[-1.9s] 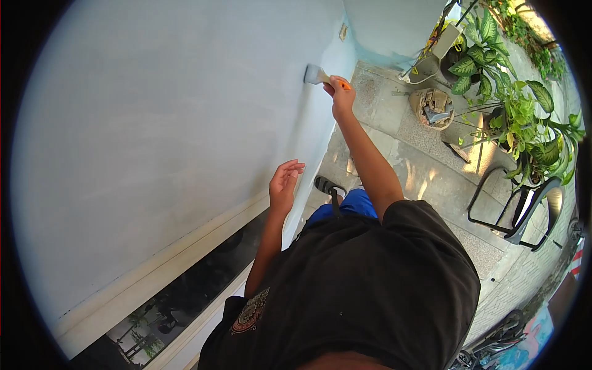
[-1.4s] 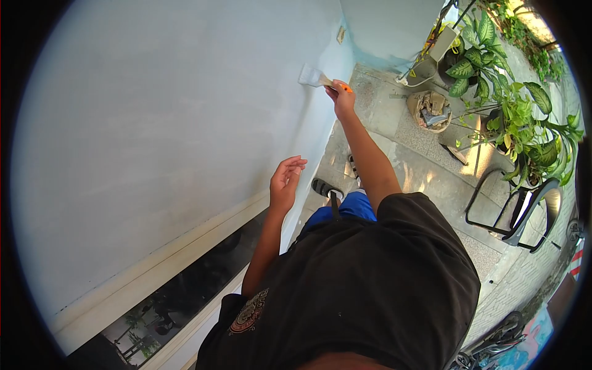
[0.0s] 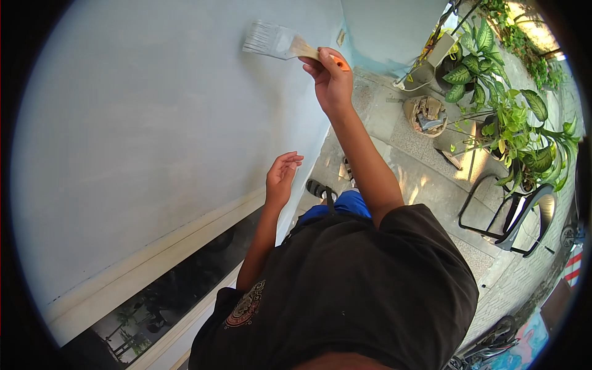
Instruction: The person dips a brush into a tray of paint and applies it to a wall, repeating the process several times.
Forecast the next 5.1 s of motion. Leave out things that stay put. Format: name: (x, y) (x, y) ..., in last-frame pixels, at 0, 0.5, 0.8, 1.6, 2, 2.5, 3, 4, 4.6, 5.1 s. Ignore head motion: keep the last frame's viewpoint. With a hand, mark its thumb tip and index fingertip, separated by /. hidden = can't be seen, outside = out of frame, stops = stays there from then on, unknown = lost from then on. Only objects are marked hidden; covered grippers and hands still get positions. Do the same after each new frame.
paintbrush with orange-tipped wooden handle: (296, 47) (324, 103) (285, 83) (310, 103) (297, 91) (315, 97) (307, 90) (305, 101) (323, 115) (283, 92)
right hand: (325, 52)/(320, 49) (331, 102)/(330, 103) (309, 84)/(306, 82) (312, 101)/(314, 103) (302, 90)/(302, 91) (326, 98)/(326, 96) (318, 90)/(318, 89) (315, 101)/(314, 100) (329, 114)/(329, 113) (310, 95)/(304, 92)

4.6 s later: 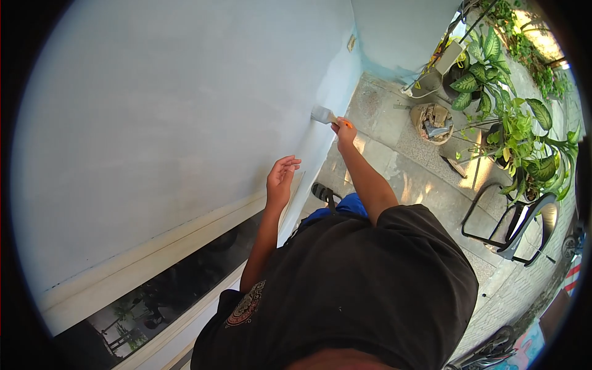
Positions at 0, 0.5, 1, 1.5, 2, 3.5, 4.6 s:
paintbrush with orange-tipped wooden handle: (332, 118) (295, 94) (336, 110) (305, 63) (331, 120) (370, 157) (516, 286)
left hand: (293, 166)/(295, 156) (293, 167)/(294, 158) (289, 168)/(291, 158) (295, 163)/(297, 154) (291, 165)/(292, 155) (307, 220)/(309, 210) (496, 282)/(501, 275)
right hand: (337, 118)/(338, 117) (321, 98)/(315, 95) (341, 108)/(341, 107) (332, 68)/(329, 64) (337, 119)/(337, 118) (387, 163)/(386, 159) (515, 297)/(516, 292)

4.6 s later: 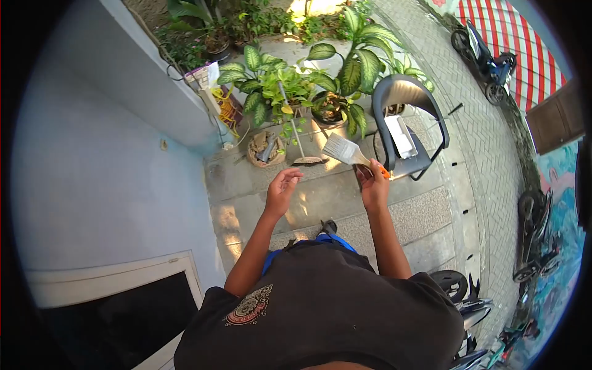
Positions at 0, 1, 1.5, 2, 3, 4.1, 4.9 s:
paintbrush with orange-tipped wooden handle: (357, 157) (455, 154) (440, 123) (411, 118) (399, 120) (407, 130) (415, 114)
left hand: (296, 180)/(298, 170) (418, 110)/(421, 109) (401, 101)/(402, 100) (392, 132)/(381, 121) (388, 136)/(381, 125) (388, 136)/(382, 124) (383, 143)/(377, 137)
right hand: (375, 163)/(372, 160) (463, 164)/(461, 164) (448, 123)/(446, 125) (412, 116)/(413, 117) (399, 120)/(400, 121) (407, 132)/(405, 131) (427, 115)/(424, 115)

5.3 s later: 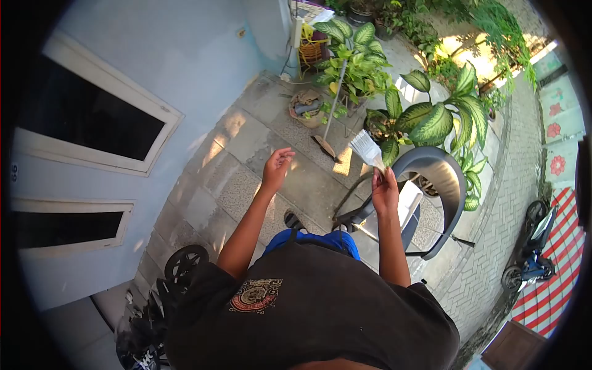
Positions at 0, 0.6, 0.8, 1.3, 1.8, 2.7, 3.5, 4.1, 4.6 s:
paintbrush with orange-tipped wooden handle: (375, 160) (266, 116) (251, 102) (213, 57) (179, 60) (192, 52) (198, 73) (188, 58) (173, 41)
left hand: (289, 158)/(290, 149) (175, 162)/(175, 154) (168, 141)/(167, 134) (146, 110)/(147, 105) (123, 99)/(124, 95) (142, 65)/(145, 61) (139, 72)/(143, 70) unknown
right hand: (389, 171)/(387, 168) (283, 118)/(280, 117) (266, 100)/(263, 100) (227, 53)/(224, 55) (190, 56)/(187, 59) (198, 52)/(200, 53) (201, 72)/(202, 73) (192, 57)/(193, 58) (177, 41)/(178, 41)

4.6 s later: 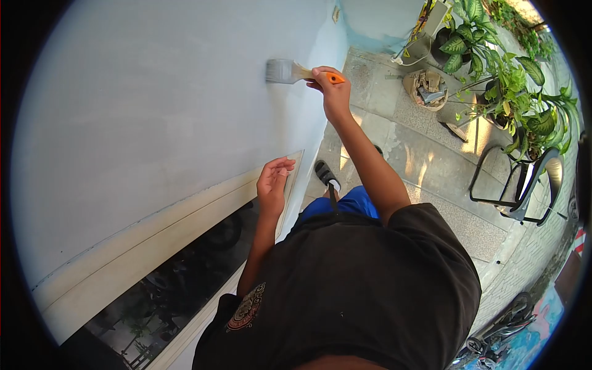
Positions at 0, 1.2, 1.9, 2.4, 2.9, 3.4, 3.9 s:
paintbrush with orange-tipped wooden handle: (302, 73) (311, 105) (285, 89) (314, 102) (288, 87) (310, 91) (311, 75)
left hand: (284, 169)/(286, 159) (272, 171)/(274, 159) unknown
right hand: (316, 71)/(315, 71) (320, 104)/(321, 103) (306, 88)/(304, 85) (317, 100)/(318, 100) (307, 85)/(305, 84) (316, 86)/(316, 88) (322, 74)/(322, 73)

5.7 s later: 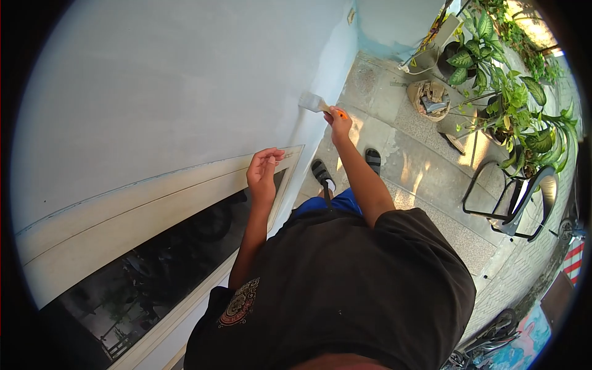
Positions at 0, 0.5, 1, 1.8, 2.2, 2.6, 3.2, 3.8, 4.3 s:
paintbrush with orange-tipped wooden handle: (323, 107) (298, 81) (330, 106) (309, 75) (325, 101) (298, 84) (316, 87) (328, 90) (320, 70)
right hand: (330, 108)/(330, 107) (323, 88)/(320, 85) (333, 104)/(333, 105) (330, 78)/(330, 76) (329, 100)/(329, 100) (322, 89)/(319, 86) (325, 86)/(325, 84) (335, 90)/(336, 89) (337, 72)/(336, 70)

